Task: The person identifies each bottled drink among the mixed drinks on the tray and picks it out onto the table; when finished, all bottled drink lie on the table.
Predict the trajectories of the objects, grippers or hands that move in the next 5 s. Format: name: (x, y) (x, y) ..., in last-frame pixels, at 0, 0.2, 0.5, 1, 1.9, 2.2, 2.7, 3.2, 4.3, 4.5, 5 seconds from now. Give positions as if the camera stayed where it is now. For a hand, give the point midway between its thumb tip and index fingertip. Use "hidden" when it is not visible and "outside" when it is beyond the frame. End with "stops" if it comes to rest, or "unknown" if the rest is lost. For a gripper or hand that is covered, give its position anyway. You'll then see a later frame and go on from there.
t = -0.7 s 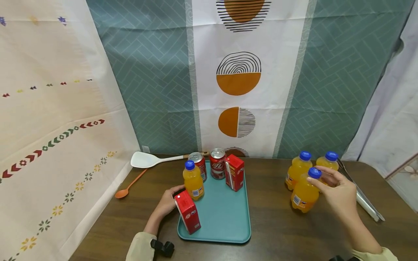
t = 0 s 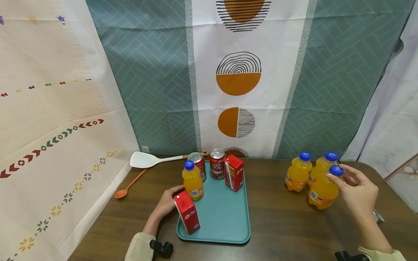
right hand: (333, 169) (334, 169) (334, 170) (332, 170) (334, 168) (338, 167) (329, 165) (293, 166) (241, 164) (232, 165) (207, 167)

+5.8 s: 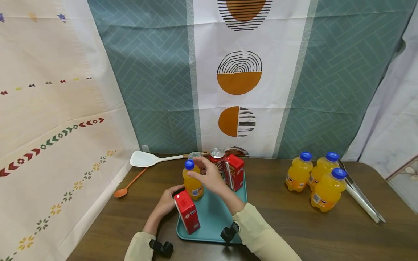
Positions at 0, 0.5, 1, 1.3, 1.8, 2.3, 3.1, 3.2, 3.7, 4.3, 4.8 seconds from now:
orange juice bottle with blue cap: (193, 181) (193, 181) (194, 182) (197, 184) (204, 188) (218, 179) (273, 170) (277, 169) (294, 172) (302, 182) (301, 187)
right hand: (188, 165) (186, 165) (188, 166) (190, 167) (199, 168) (217, 159) (279, 146) (283, 145) (302, 148) (307, 160) (305, 169)

